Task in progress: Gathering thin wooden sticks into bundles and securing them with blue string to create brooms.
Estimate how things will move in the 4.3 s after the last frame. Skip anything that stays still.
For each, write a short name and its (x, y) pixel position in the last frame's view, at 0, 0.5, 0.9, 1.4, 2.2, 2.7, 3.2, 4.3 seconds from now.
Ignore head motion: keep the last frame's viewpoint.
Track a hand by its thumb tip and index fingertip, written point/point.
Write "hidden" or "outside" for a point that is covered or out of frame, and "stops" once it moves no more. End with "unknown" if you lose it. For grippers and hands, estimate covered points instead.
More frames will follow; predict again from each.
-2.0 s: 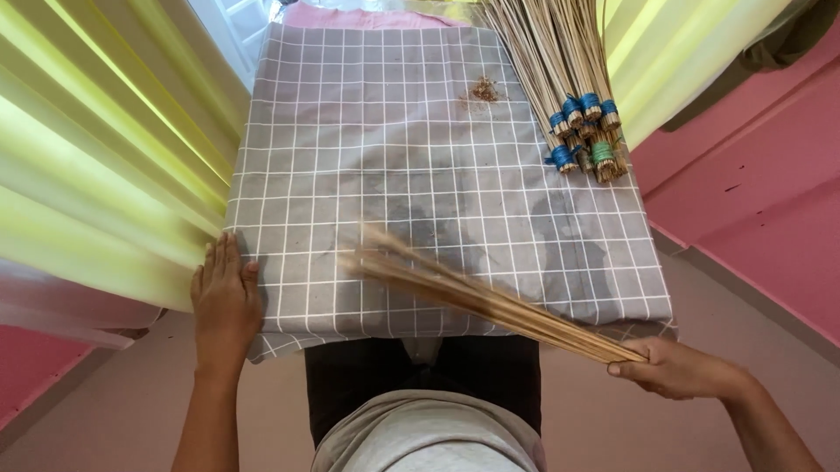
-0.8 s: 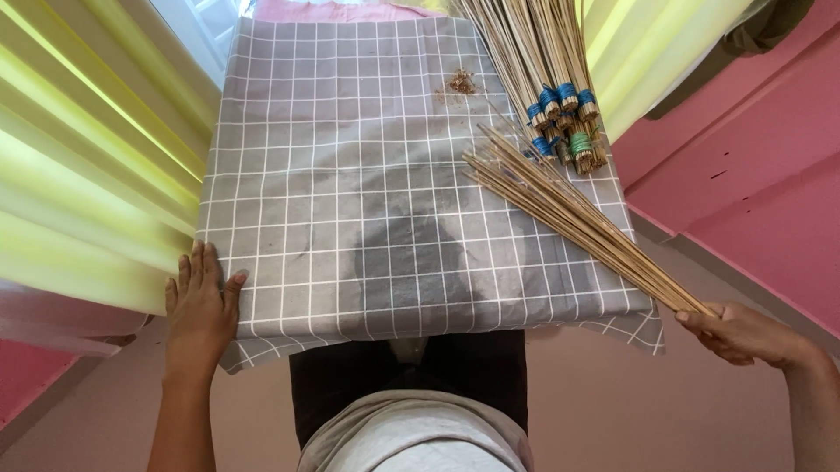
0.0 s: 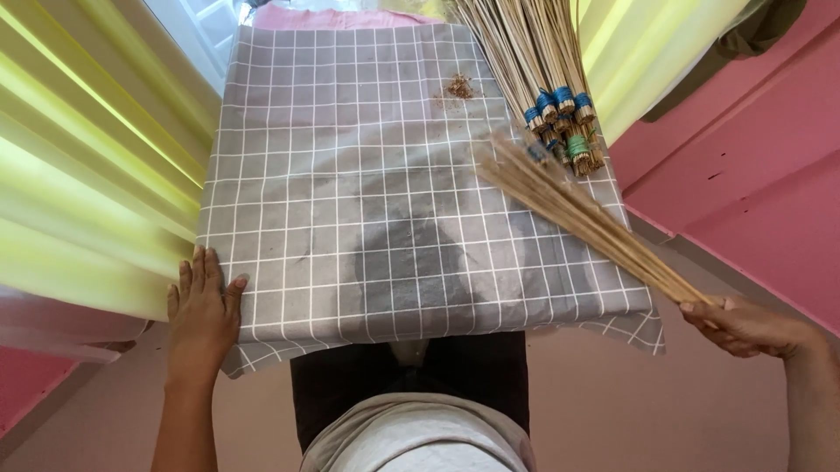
bundle of thin wooden sticks: (597, 229) (572, 241) (557, 209) (540, 209) (393, 186) (399, 172) (396, 175) (587, 250)
left hand: (239, 276)/(209, 249) (244, 271)/(204, 242) (294, 249)/(271, 210) (264, 222)/(234, 191) (256, 175)/(237, 157) (277, 139)/(264, 116) (272, 143)/(263, 120) (277, 275)/(258, 237)
right hand: (678, 308)/(700, 320) (652, 318)/(657, 327) (628, 285)/(651, 306) (611, 299)/(626, 319) (408, 252)/(404, 283) (396, 223)/(392, 253) (390, 227)/(382, 255) (668, 334)/(680, 359)

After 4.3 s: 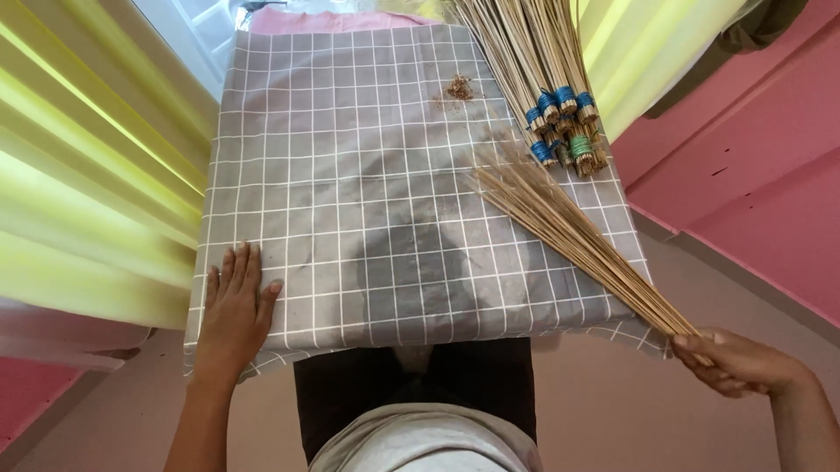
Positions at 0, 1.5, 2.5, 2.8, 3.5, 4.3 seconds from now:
bundle of thin wooden sticks: (591, 252) (407, 293) (542, 241) (557, 233) (534, 225) (359, 217)
left hand: (276, 285)/(256, 246) (257, 223)/(246, 194) (256, 224)/(246, 196) (257, 224)/(247, 196) (257, 224)/(248, 196) (221, 199)/(207, 169)
right hand: (675, 337)/(687, 362) (482, 372)/(505, 394) (636, 296)/(654, 318) (648, 295)/(673, 319) (615, 299)/(646, 325) (400, 290)/(404, 322)

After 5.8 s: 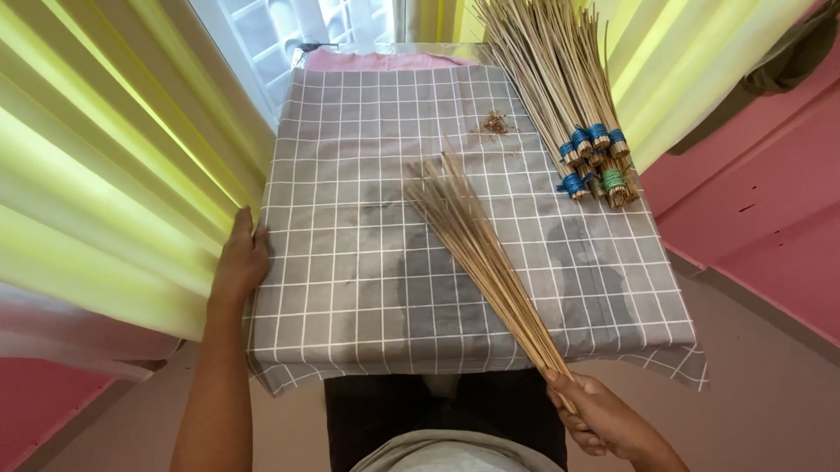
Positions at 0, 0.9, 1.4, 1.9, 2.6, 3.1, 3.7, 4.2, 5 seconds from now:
bundle of thin wooden sticks: (499, 288) (389, 248) (419, 222) (396, 208) (394, 192) (364, 182) (335, 106) (295, 76) (303, 95)
length of blue string: hidden hidden hidden hidden hidden hidden (403, 275) (463, 226) (464, 223)
left hand: (261, 226)/(247, 208) (318, 196)/(305, 174) (316, 196)/(303, 174) (317, 197)/(306, 177) (319, 198)/(305, 178) (312, 177)/(323, 170) (364, 111)/(366, 133) (323, 69)/(327, 102) (318, 73)/(318, 105)
right hand: (547, 368)/(561, 404) (425, 317)/(425, 351) (424, 285)/(415, 317) (379, 249)/(358, 273) (384, 239)/(364, 265) (364, 254)/(355, 289) (375, 268)/(384, 279) (460, 231)/(478, 190) (455, 182)/(455, 179)

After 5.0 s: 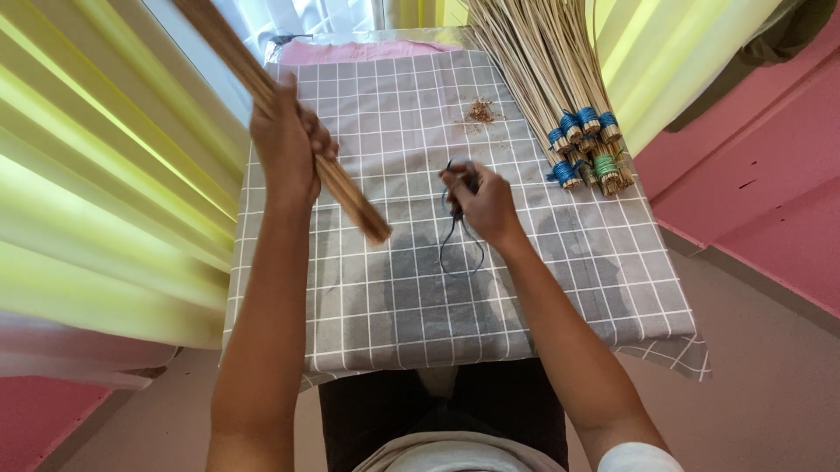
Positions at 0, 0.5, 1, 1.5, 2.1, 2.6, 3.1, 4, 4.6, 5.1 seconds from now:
bundle of thin wooden sticks: (269, 98) (322, 155) (323, 170) (329, 166) (331, 159) stops
length of blue string: (457, 220) (415, 189) stops
left hand: (289, 72)/(292, 106) (334, 170)/(324, 180) (334, 183)/(311, 172) (344, 172)/(314, 165) (294, 93)/(293, 85) (311, 72)/(302, 60) (304, 73)/(297, 62) (297, 76)/(290, 62) (293, 79)/(284, 62) (333, 37)/(354, 69)
right hand: (445, 179)/(445, 175) (406, 166)/(430, 127) (435, 177)/(437, 149) (435, 178)/(433, 159) (676, 63)/(673, 69) (603, 71)/(599, 104) (590, 68)/(593, 76) (593, 66)/(602, 78) (601, 65)/(605, 86) (560, 63)/outside

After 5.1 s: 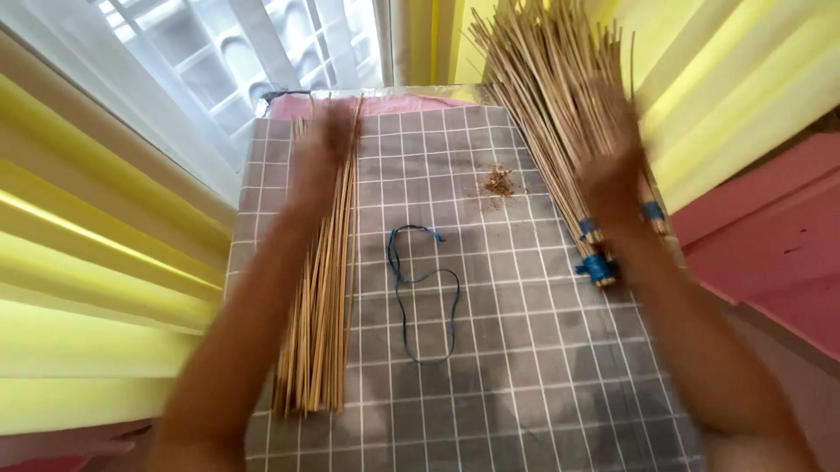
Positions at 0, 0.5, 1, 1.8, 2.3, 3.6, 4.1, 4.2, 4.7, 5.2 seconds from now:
bundle of thin wooden sticks: (323, 256) (323, 256) (333, 244) (325, 219) (325, 213) (319, 236) stops
stick bundle with blue binding: (584, 92) (584, 92) (584, 92) (584, 92) (584, 92) (584, 92) (584, 92) (584, 92) (594, 110) (617, 121)
left hand: (330, 105)/(354, 136) (379, 215)/(417, 197) (354, 222)/(294, 198) (341, 197)/(313, 188) (343, 189)/(312, 181) outside outside outside outside outside
right hand: (594, 142)/(600, 78) (412, 349)/(386, 302) (465, 281)/(468, 262) (463, 289)/(460, 269) (465, 288)/(460, 269) (650, 213)/(647, 214) (612, 154)/(637, 155) (610, 151)/(633, 158) (607, 154)/(634, 144) (632, 169)/(646, 177)

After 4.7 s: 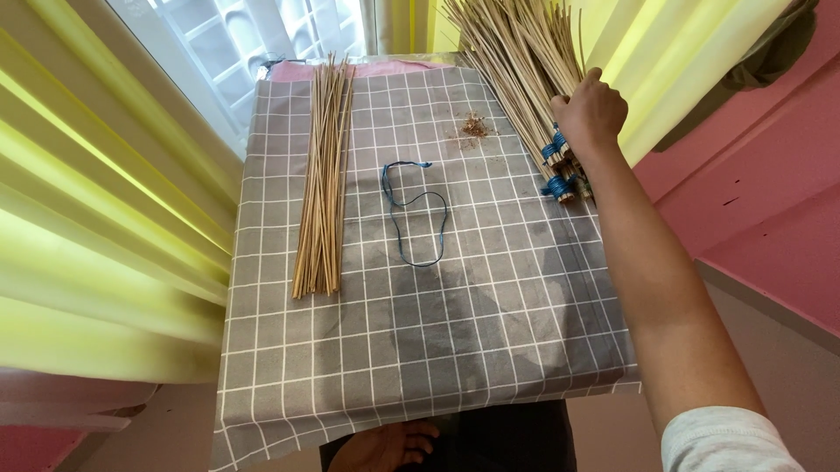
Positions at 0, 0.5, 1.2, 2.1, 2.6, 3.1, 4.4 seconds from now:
length of blue string: (412, 205) (412, 205) (412, 205) (436, 196) (452, 176) stops
stick bundle with blue binding: (554, 68) (574, 72) (508, 77) (492, 97) (406, 113) (364, 134) (360, 132)
left hand: (397, 426)/(434, 431) (402, 416)/(432, 427) (425, 324)/(447, 325) (431, 166)/(424, 159) (420, 136)/(442, 147) (363, 134)/(389, 146) (367, 138)/(384, 152)
right hand: (566, 99)/(588, 90) (586, 105)/(598, 111) (532, 124)/(488, 125) (510, 159)/(470, 157) (444, 193)/(421, 195) (416, 220)/(410, 212) (403, 250)/(405, 246)

